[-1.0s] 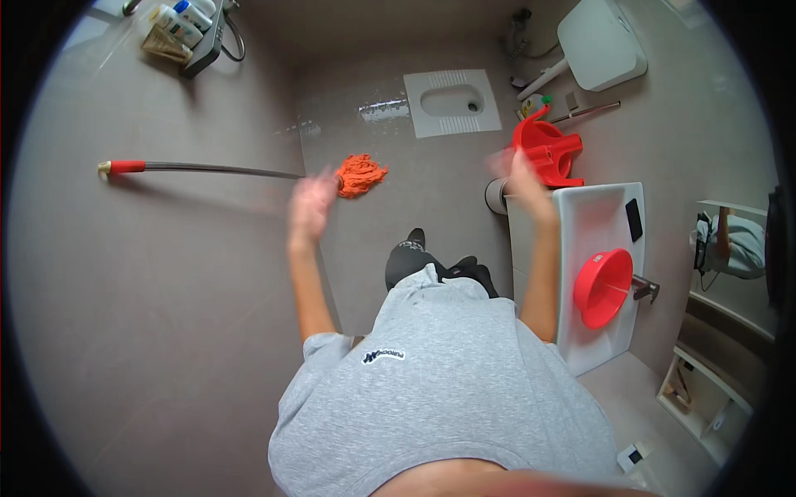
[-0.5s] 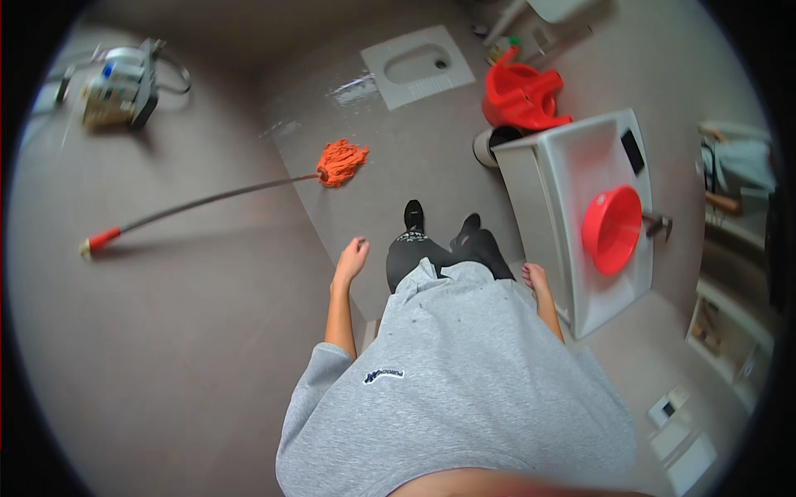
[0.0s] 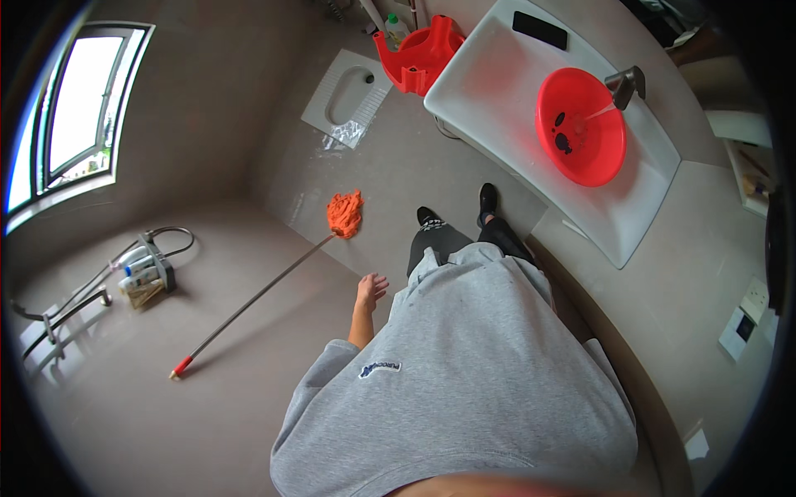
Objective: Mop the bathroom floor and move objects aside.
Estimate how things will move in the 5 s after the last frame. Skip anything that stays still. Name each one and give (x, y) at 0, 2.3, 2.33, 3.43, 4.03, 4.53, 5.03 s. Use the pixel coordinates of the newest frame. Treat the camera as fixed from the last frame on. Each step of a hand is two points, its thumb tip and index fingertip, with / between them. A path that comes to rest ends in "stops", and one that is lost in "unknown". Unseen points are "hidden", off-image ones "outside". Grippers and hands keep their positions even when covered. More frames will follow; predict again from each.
red plastic basin: (580, 127) (580, 127) (580, 127) (580, 150) (515, 258) (447, 271) (485, 219)
left hand: (373, 272)/(378, 272) (405, 281)/(403, 277) (404, 279)/(402, 276) (358, 246)/(362, 246) (428, 206)/(434, 204) (432, 259)/(431, 246) (490, 201)/(492, 197)
right hand: (559, 293)/(555, 294) (631, 121)/(642, 102) (630, 122)/(640, 105) (593, 205)/(593, 201) (503, 310)/(506, 306) (445, 304)/(447, 301) (485, 244)/(480, 240)

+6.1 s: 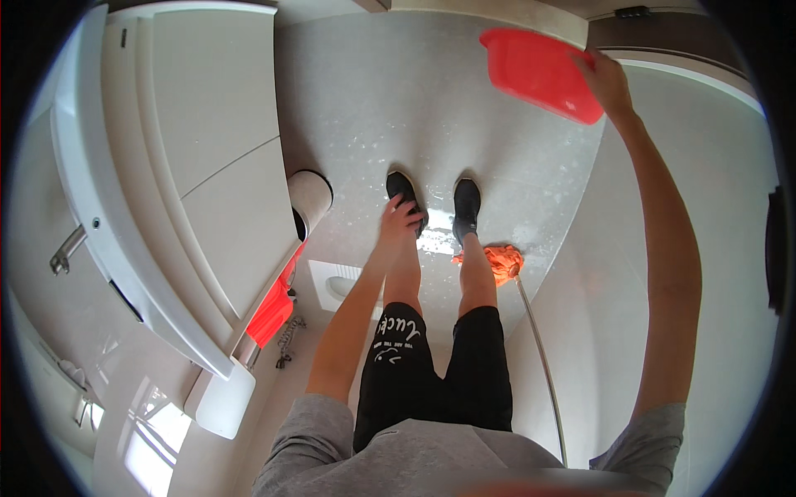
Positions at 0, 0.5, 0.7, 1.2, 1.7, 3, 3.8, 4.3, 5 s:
red plastic basin: (542, 75) (605, 265) (599, 277) (417, 298) (114, 376) (119, 266) stops
mop with orange head: (542, 354) (542, 354) (542, 354) (542, 354) (542, 354) (542, 354) (542, 354) (542, 354) (587, 398)
left hand: (398, 208)/(394, 198) (342, 375)/(344, 369) (361, 375)/(362, 365) (350, 335)/(352, 325) (295, 360)/(301, 330) (162, 286)/(163, 269) (232, 338)/(244, 322) (636, 313)/(638, 292) (571, 419)/(581, 407)
right hand: (567, 54)/(580, 61) (614, 268)/(627, 262) (612, 291)/(625, 288) (501, 358)/(527, 349) (204, 460)/(176, 462) (57, 223)/(76, 219) outside outside (554, 52)/(546, 49)

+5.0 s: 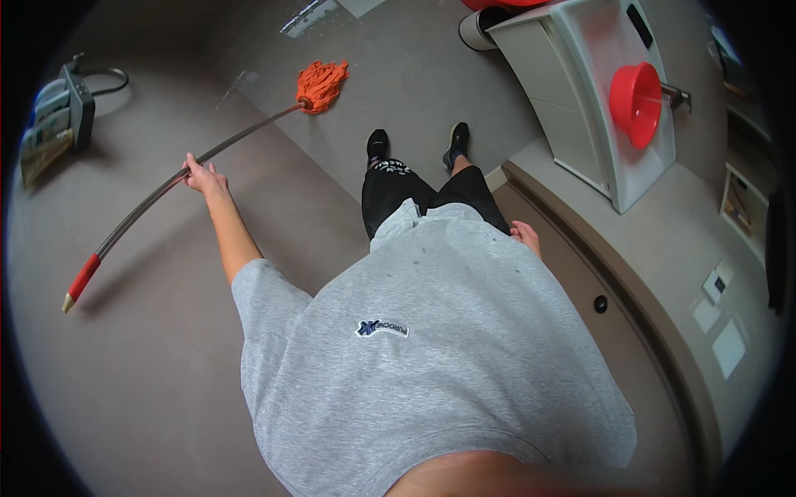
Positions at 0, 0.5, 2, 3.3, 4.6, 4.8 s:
mop with orange head: (197, 165) (334, 152) (551, 227) (404, 147) (572, 250) (573, 247)
left hand: (192, 150)/(190, 161) (336, 119)/(332, 127) (542, 163)/(539, 164) (349, 112)/(347, 113) (525, 191)/(525, 194) (530, 193)/(528, 193)
right hand: (520, 223)/(515, 220) (392, 264)/(416, 161) (567, 362)/(570, 365) (480, 236)/(469, 231) (549, 374)/(551, 368) (515, 349)/(517, 348)

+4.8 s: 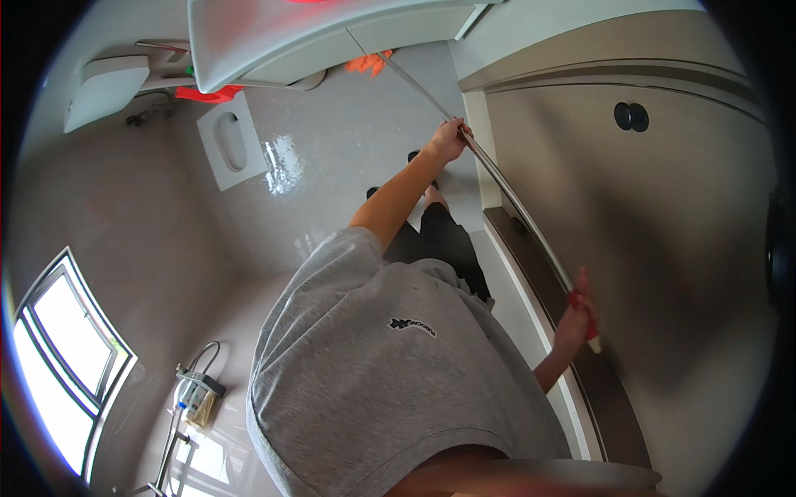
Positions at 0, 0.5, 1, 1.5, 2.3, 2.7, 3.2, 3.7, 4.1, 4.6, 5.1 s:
mop with orange head: (483, 157) (468, 177) (381, 212) (251, 255) (339, 234) (371, 226) (306, 225) (237, 245) (311, 330) (338, 334) (354, 333)
left hand: (461, 118)/(460, 120) (478, 156)/(466, 145) (401, 191)/(386, 192) (322, 249)/(337, 236) (341, 200)/(354, 194) (384, 192)/(387, 193) (310, 202)/(317, 202) (255, 220)/(274, 212) (302, 325)/(305, 318) (348, 361)/(331, 356) (356, 349)/(360, 340)
right hand: (580, 299)/(578, 298) (568, 332)/(563, 321) (514, 301)/(505, 287) (291, 233)/(291, 227) (408, 281)/(400, 280) (445, 259)/(439, 261) (327, 235)/(324, 240) (177, 267)/(186, 272) (221, 328)/(206, 319) (406, 91)/(418, 94) (341, 127)/(343, 127)

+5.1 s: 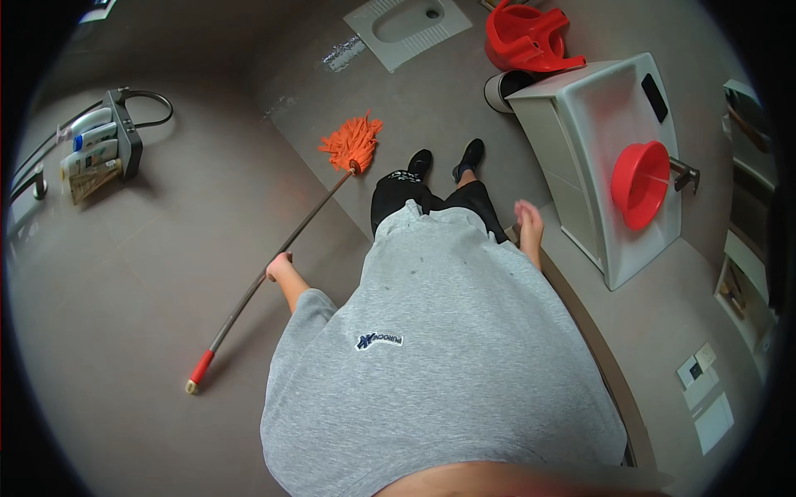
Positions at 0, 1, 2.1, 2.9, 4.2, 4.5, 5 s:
mop with orange head: (281, 255) (286, 246) (242, 227) (263, 211) (302, 155) (299, 112) (323, 57)
left hand: (270, 268)/(276, 263) (271, 243)/(279, 239) (225, 223)/(233, 226) (251, 203)/(257, 213) (258, 150)/(263, 153) (289, 99)/(291, 103) (343, 46)/(343, 56)
right hand: (530, 216)/(525, 212) (685, 435)/(717, 432) (618, 263)/(535, 164) (564, 210)/(523, 183) (621, 206)/(621, 218) (618, 193)/(604, 187) (606, 196)/(607, 193)

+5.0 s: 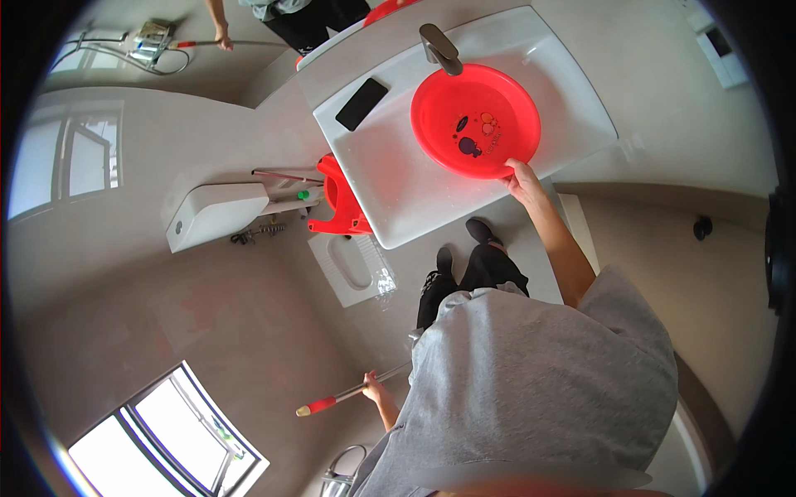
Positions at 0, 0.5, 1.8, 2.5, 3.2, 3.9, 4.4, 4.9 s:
red plastic basin: (475, 121) (507, 207) (526, 219) (546, 210) (578, 267) (624, 344) (609, 331) (594, 235)
mop with orange head: (371, 384) (364, 309) (343, 359) (344, 355) (348, 327) (274, 299) (329, 279) (401, 323)
left hand: (366, 372)/(373, 370) (356, 300)/(362, 306) (291, 347)/(297, 356) (295, 341)/(299, 345) (306, 315)/(310, 322) (336, 300)/(339, 306) (390, 272)/(391, 278) (414, 320)/(418, 319)
right hand: (506, 159)/(503, 152) (535, 266)/(538, 252) (512, 243)/(528, 242) (537, 217)/(554, 220) (585, 294)/(596, 280) (613, 369)/(631, 349) (598, 351)/(613, 329) (607, 268)/(620, 250)

